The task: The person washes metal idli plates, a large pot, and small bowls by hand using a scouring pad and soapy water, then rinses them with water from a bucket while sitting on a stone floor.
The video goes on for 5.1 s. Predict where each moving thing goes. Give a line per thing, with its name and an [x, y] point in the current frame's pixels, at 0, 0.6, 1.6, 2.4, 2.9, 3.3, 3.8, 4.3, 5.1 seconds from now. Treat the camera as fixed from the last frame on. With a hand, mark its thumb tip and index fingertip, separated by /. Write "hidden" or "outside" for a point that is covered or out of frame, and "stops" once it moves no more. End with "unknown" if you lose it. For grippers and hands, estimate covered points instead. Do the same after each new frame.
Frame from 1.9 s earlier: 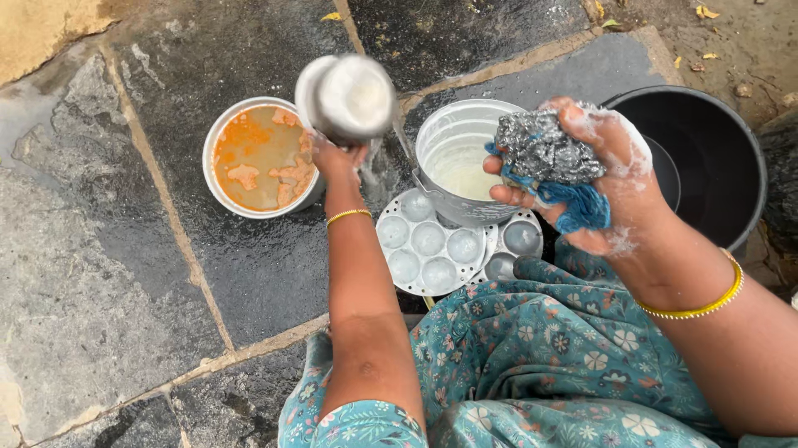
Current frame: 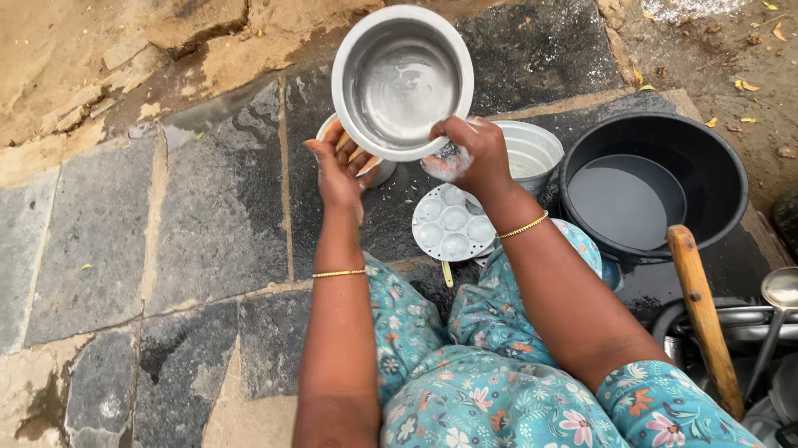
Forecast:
small steel pot: [403, 82] [371, 95] [410, 112] [393, 123] [406, 99] [397, 108] [409, 105] [388, 112] [411, 107]
steel wool scrubber with blue pad: hidden [464, 91] [422, 135] [371, 156] [393, 134] [409, 118] [391, 134] [373, 151] hidden
left hand: [343, 156]/[357, 145] [373, 149]/[335, 125] [344, 145]/[389, 116] [325, 142]/[360, 118] [372, 135]/[382, 120] [362, 143]/[388, 122] [372, 139]/[395, 123] [329, 144]/[379, 120] [368, 141]/[384, 125]
right hand: [422, 157]/[439, 136] [487, 63]/[472, 70] [388, 171]/[374, 152] [360, 182]/[360, 155] [389, 144]/[389, 135] [390, 183]/[390, 158] [371, 171]/[367, 137] [389, 174]/[369, 150] [383, 176]/[382, 133]

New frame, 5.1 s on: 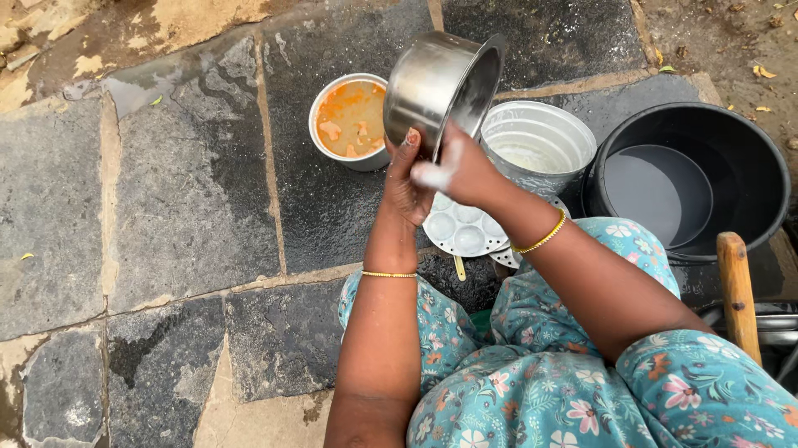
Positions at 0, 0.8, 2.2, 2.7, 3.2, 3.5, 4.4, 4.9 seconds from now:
small steel pot: [444, 93] [416, 109] [451, 100] [454, 85] [437, 94] [442, 92] stops
left hand: [397, 140]/[404, 112] [351, 143]/[399, 109] [388, 156]/[427, 115] [416, 150]/[423, 108] [387, 144]/[422, 118] [391, 139]/[428, 117] [404, 142]/[416, 107] [418, 144]/[402, 113]
right hand: [414, 180]/[408, 126] [419, 187]/[393, 153] [402, 187]/[413, 128] [418, 158]/[416, 119] [411, 172]/[408, 139] [458, 138]/[405, 114] [453, 123]/[420, 112] [436, 146]/[417, 128]

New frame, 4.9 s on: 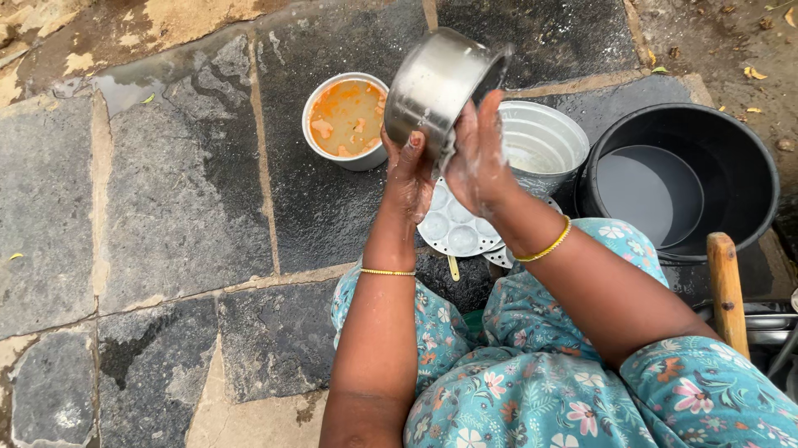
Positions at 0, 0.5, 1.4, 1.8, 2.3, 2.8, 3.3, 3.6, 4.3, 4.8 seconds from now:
small steel pot: [444, 92] [443, 112] [453, 115] [453, 108] [447, 100] [434, 113] [454, 109] [455, 104] [462, 109] [451, 113]
steel wool scrubber with blue pad: hidden [403, 147] [414, 149] [455, 119] [455, 120] [454, 120] [454, 121] [454, 126] [456, 151] [442, 147]
left hand: [416, 143]/[400, 112] [352, 146]/[407, 129] [372, 139]/[428, 120] [374, 141]/[415, 116] [409, 152]/[416, 120] [367, 145]/[397, 119] [390, 133]/[428, 116] [394, 128]/[424, 108] [434, 124]/[411, 96] [409, 142]/[384, 98]
right hand: [434, 145]/[415, 127] [413, 169]/[386, 151] [420, 163]/[413, 126] [395, 199]/[415, 138] [422, 170]/[420, 133] [411, 202]/[393, 142] [434, 188]/[421, 146] [432, 187]/[422, 137] [452, 174]/[443, 135] [456, 183]/[427, 152]

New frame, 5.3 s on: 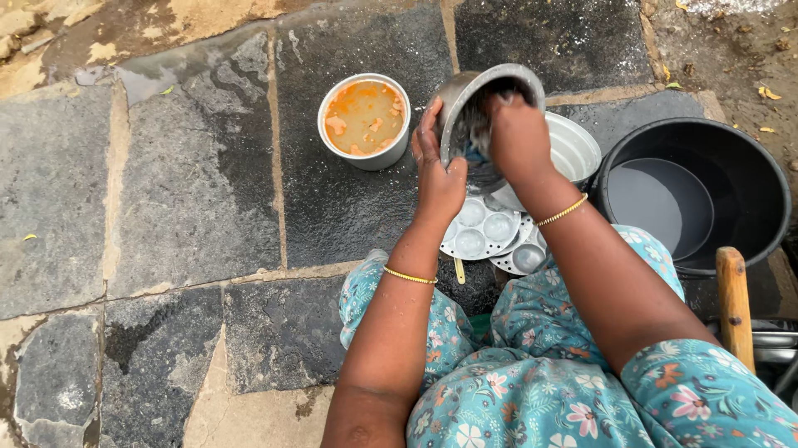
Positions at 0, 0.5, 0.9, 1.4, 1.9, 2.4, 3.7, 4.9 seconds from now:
small steel pot: [486, 122] [494, 124] [486, 125] [493, 127] [482, 132] [477, 128] [465, 154] [426, 134]
steel wool scrubber with blue pad: [474, 132] [466, 134] [451, 127] [464, 124] [453, 121] [456, 155] [480, 111] [470, 151]
left hand: [456, 163]/[439, 103] [455, 161]/[435, 103] [442, 163]/[416, 107] [452, 170]/[431, 114] [443, 171]/[420, 114] [445, 165]/[417, 114] [436, 180]/[418, 129] [401, 146]/[401, 142]
right hand: [480, 131]/[477, 116] [462, 128]/[464, 108] [458, 152]/[440, 133] [462, 127]/[461, 111] [463, 146]/[452, 117] [459, 151]/[460, 129] [469, 135]/[454, 107] [454, 130]/[463, 125]

